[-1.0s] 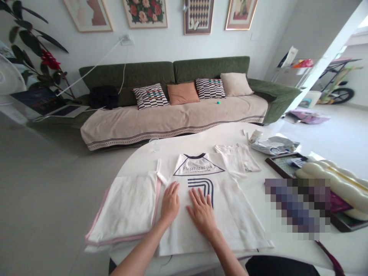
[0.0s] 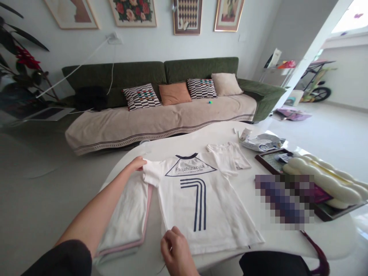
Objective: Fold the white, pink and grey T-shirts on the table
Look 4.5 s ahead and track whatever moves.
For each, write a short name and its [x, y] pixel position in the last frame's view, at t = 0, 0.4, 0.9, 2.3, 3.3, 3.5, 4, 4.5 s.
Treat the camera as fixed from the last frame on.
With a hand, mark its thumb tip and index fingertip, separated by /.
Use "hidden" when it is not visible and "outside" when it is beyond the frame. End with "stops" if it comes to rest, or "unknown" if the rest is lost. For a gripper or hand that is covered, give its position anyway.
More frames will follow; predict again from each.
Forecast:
white number 7 T-shirt with navy trim: [198, 202] [204, 201] [207, 201] [198, 201] [193, 201] [193, 199] stops
left hand: [147, 163]/[147, 161] [177, 151]/[176, 146] [185, 153]/[187, 151] unknown
right hand: [167, 244]/[162, 249] [188, 246]/[184, 237] [193, 246]/[187, 229] [225, 251]/[209, 228] [212, 234]/[207, 215] stops

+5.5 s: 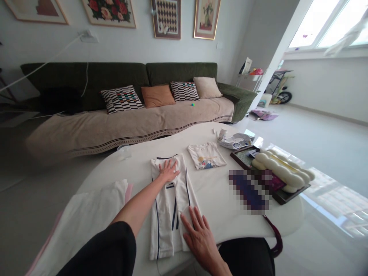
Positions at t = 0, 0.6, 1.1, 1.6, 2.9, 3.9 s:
white number 7 T-shirt with navy trim: [174, 201] [170, 213] [169, 244] [171, 235] [170, 206] [158, 217]
left hand: [182, 173]/[179, 163] [167, 273]/[169, 239] outside [157, 203]/[159, 195] [157, 198]/[162, 190] [169, 226]/[174, 217]
right hand: [187, 234]/[182, 216] [187, 249]/[185, 220] outside [192, 198]/[187, 191] [183, 214]/[176, 202] [179, 213]/[175, 198]

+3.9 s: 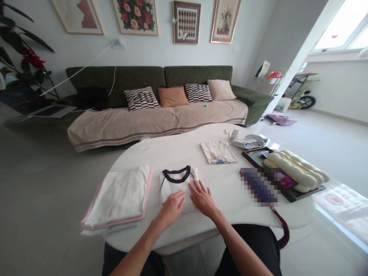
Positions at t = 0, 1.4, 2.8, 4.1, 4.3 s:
white number 7 T-shirt with navy trim: [180, 189] [219, 147] [221, 153] stops
white T-shirt with pink rainbow print: [120, 196] [120, 196] hidden [145, 258] [167, 203]
left hand: [186, 201]/[190, 195] [210, 152]/[205, 147] unknown

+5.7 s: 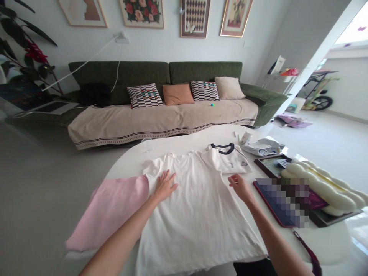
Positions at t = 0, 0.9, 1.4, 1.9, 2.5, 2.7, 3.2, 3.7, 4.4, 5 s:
white T-shirt with pink rainbow print: [193, 209] [192, 211] [191, 208] [193, 207] [206, 207] [206, 206] [205, 204] [206, 210] [191, 209] [189, 211]
left hand: [176, 185]/[175, 174] [152, 165]/[148, 162] [153, 157]/[150, 158] [148, 165]/[143, 167] [183, 153]/[181, 153] [184, 152]/[183, 153] [192, 181]/[188, 168] [230, 174]/[224, 167] [180, 168]/[177, 163] [182, 160]/[181, 155]
right hand: [229, 179]/[230, 181] [149, 269]/[151, 244] [150, 265]/[152, 256] [163, 265]/[154, 257] [192, 257]/[186, 249] [194, 257]/[188, 251] [183, 259]/[184, 232] [250, 225]/[251, 219] [230, 251]/[213, 230] [217, 259]/[213, 246]

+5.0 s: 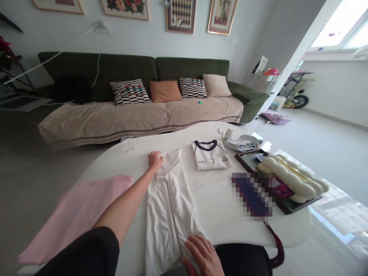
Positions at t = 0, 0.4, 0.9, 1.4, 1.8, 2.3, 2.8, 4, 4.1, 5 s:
white T-shirt with pink rainbow print: [168, 209] [170, 205] [171, 201] [179, 200] [177, 198] [174, 202] [174, 202] [169, 207] [170, 206] [163, 183]
left hand: [163, 158]/[163, 152] [180, 152]/[179, 153] unknown
right hand: [189, 255]/[185, 242] [201, 229]/[201, 235] [204, 228]/[203, 233] [212, 233]/[211, 220] [194, 231]/[193, 212] [193, 233]/[192, 212] [196, 267]/[191, 227] [182, 182]/[179, 180] [184, 182]/[180, 179] [184, 161]/[183, 158]

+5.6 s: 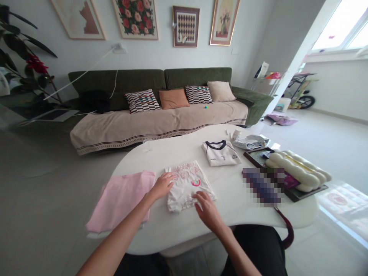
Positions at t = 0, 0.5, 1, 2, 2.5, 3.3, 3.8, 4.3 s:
white T-shirt with pink rainbow print: [189, 186] [189, 190] [200, 203] [200, 206] [202, 212] [222, 148] [221, 152] [221, 152]
left hand: [173, 184]/[177, 179] [179, 199]/[179, 195] [213, 220]/[217, 217] [187, 222]/[181, 207] [189, 218]/[187, 210] [212, 153]/[207, 150] [153, 195]/[155, 188] [134, 179]/[139, 175]
right hand: [197, 205]/[191, 199] [197, 211]/[199, 215] [211, 193]/[205, 186] [220, 220]/[224, 212] [224, 212]/[222, 209] [240, 150]/[239, 146] [219, 171]/[219, 165] [205, 229]/[200, 217]

